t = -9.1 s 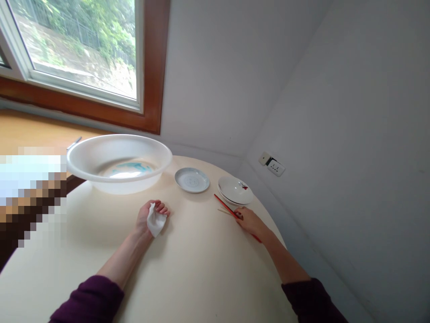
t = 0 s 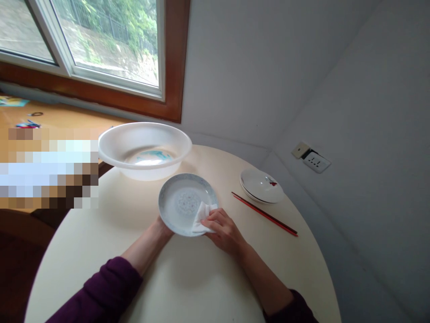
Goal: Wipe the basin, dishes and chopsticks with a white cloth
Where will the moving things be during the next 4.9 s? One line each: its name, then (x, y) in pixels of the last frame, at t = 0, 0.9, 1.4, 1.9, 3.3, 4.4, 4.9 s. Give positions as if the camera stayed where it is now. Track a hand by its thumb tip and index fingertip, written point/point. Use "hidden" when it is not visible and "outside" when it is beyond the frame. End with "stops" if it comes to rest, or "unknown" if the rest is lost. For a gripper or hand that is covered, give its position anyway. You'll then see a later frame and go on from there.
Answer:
white cloth: (203, 217) (205, 213) (207, 210) (215, 205) (224, 210) (221, 213) (220, 202)
blue-grey patterned plate: (188, 205) (197, 197) (199, 195) (197, 194) (214, 187) (205, 192) (198, 190)
left hand: (181, 200)/(190, 193) (177, 188)/(188, 185) (188, 196)/(194, 189) (187, 197)/(191, 190) (208, 206)/(208, 212) (191, 193)/(188, 190) (181, 187)/(178, 185)
right hand: (203, 229)/(200, 225) (203, 224)/(201, 223) (202, 222)/(205, 218) (220, 208)/(218, 208) (219, 203)/(216, 215) (217, 206)/(214, 224) (219, 197)/(215, 210)

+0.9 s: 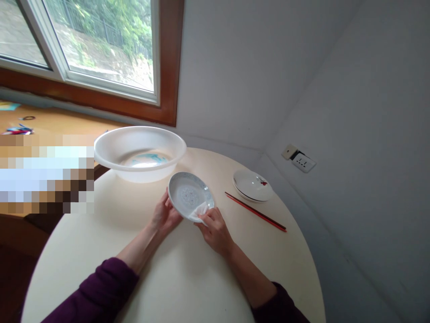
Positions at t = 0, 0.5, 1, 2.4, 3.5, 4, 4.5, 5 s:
white cloth: (200, 212) (201, 208) (209, 204) (217, 208) (214, 211) (213, 201) (226, 203) (222, 213)
blue-grey patterned plate: (191, 196) (193, 195) (191, 194) (208, 187) (199, 191) (192, 190) (203, 210) (198, 230)
left hand: (173, 188)/(183, 185) (183, 196)/(189, 190) (182, 197)/(186, 190) (202, 204)/(202, 210) (186, 193)/(183, 190) (176, 188)/(173, 185) (189, 195)/(188, 193) (192, 201)/(198, 202)
right hand: (197, 222)/(196, 221) (197, 220)/(200, 216) (214, 207)/(212, 207) (213, 202)/(210, 213) (211, 205)/(208, 222) (212, 196)/(209, 208) (222, 198)/(222, 204) (217, 211)/(217, 213)

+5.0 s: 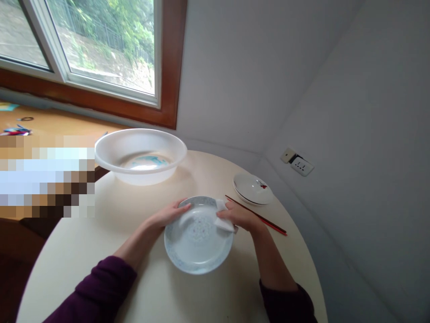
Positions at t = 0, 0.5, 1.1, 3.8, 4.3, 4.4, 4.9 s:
white cloth: (224, 217) (218, 204) (220, 211) (179, 220) (188, 202) (191, 201) (201, 219)
blue-grey patterned plate: (199, 234) (199, 198) (201, 228) hidden hidden hidden hidden
left hand: (193, 205)/(199, 205) (178, 191)/(181, 185) (193, 204)/(196, 199) unknown
right hand: (219, 215)/(219, 217) (217, 198)/(213, 201) (215, 209)/(220, 213) (173, 234)/(174, 208) (184, 217)/(186, 195) (187, 214)/(185, 193) (209, 209)/(208, 227)

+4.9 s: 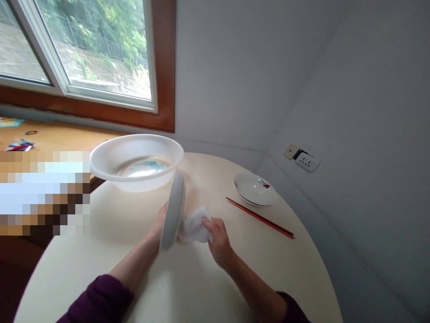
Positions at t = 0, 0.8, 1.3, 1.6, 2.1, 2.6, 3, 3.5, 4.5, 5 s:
white cloth: (196, 227) (219, 231) (223, 205) (222, 197) (215, 200) (208, 209) (207, 194) (205, 190) (236, 193) (241, 183)
blue-grey patterned plate: hidden (196, 219) (198, 195) (206, 189) (203, 191) (201, 193) (203, 181) (206, 176) stops
right hand: (204, 215)/(204, 234) (215, 239)/(216, 236) (212, 212)/(222, 212) (212, 201)/(221, 202) (207, 205)/(213, 206) (205, 211)/(208, 212) (205, 196)/(208, 197) (207, 195)/(204, 185) (239, 195)/(239, 195) (245, 187)/(242, 186)

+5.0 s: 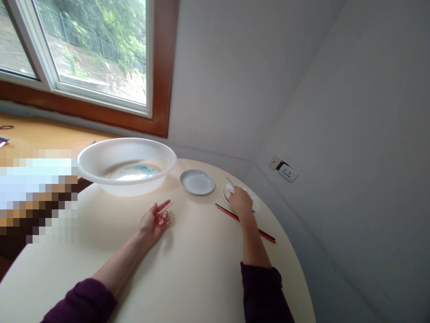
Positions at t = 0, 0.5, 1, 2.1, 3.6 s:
white cloth: (230, 189) (231, 183) (160, 219) (183, 210) (152, 223)
white dish with red flowers: (243, 195) (227, 177) (174, 201) (169, 210) (171, 208)
left hand: (160, 205)/(171, 200) (160, 201)/(173, 201) (154, 197)/(171, 198) (160, 201)/(175, 195) (160, 206)/(165, 208)
right hand: (233, 193)/(231, 193) (231, 183)/(228, 181) (169, 220)/(162, 218) (179, 204)/(179, 203) (157, 224)/(151, 234)

